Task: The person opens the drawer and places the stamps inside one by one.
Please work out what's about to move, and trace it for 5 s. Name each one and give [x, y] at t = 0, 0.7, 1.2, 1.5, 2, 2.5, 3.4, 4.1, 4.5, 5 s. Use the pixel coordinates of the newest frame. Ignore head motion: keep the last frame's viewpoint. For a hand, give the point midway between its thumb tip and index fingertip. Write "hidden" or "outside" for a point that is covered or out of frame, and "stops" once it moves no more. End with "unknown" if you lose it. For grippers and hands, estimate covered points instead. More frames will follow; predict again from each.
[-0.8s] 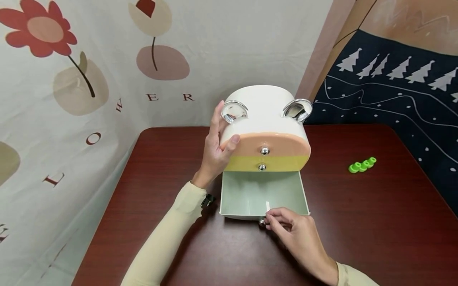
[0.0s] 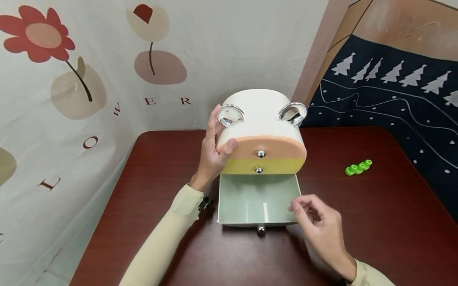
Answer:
small green stamp: [351, 170] [351, 170] [351, 170] [347, 171] [342, 176] [322, 175] [257, 197] [248, 196] stops
right hand: [288, 205] [340, 166] [345, 167] [344, 170] [340, 174] [323, 174] [255, 199] [244, 200] stops

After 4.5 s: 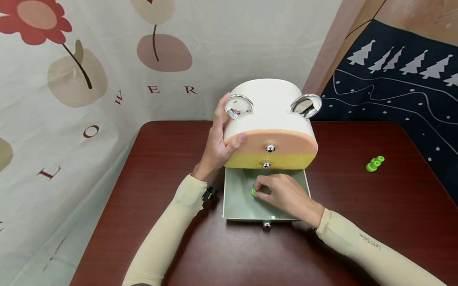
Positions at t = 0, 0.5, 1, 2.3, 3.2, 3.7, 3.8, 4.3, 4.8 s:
right hand: [250, 195] [251, 197] [264, 188] [349, 168] [374, 165] [373, 164] [372, 164] [366, 167] [361, 165]

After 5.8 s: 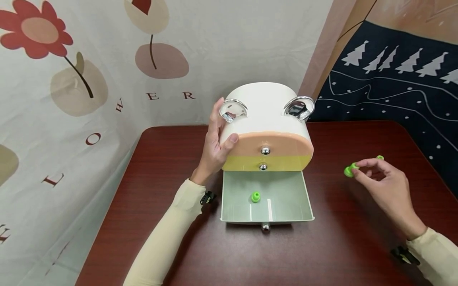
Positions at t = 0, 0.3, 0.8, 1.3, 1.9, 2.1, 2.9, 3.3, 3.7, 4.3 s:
small green stamp: [351, 171] [333, 174] [297, 185] [272, 191] [267, 189] stops
right hand: [350, 169] [334, 173] [294, 184] [269, 193] [263, 191] [262, 190] [284, 183] [298, 179] [324, 166] [357, 160]

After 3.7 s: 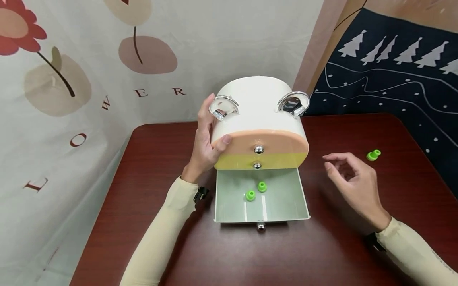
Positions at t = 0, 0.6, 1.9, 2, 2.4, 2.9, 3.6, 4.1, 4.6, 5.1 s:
small green stamp: [374, 155] [374, 155] [369, 159] [369, 160] [370, 158] [361, 162] [318, 176] [282, 191] [269, 196] [264, 200]
right hand: [320, 163] [353, 156] [369, 157] [369, 158] [370, 155] [363, 160] [319, 176] [280, 193] [266, 197] [259, 201]

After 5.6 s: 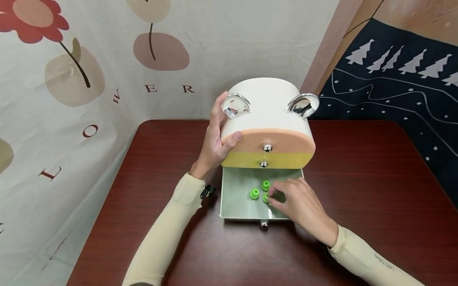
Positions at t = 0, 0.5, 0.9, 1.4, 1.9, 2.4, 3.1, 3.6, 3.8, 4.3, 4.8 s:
pale green drawer: [265, 195] [265, 195] [265, 195] [264, 195] [265, 185] [263, 181] [263, 175] [263, 173] [263, 173] [262, 172] [259, 171]
right hand: [263, 201] [270, 206] [263, 234] [259, 230] [259, 207] [258, 196] [258, 186] [258, 181] [257, 183] [256, 184] [255, 177]

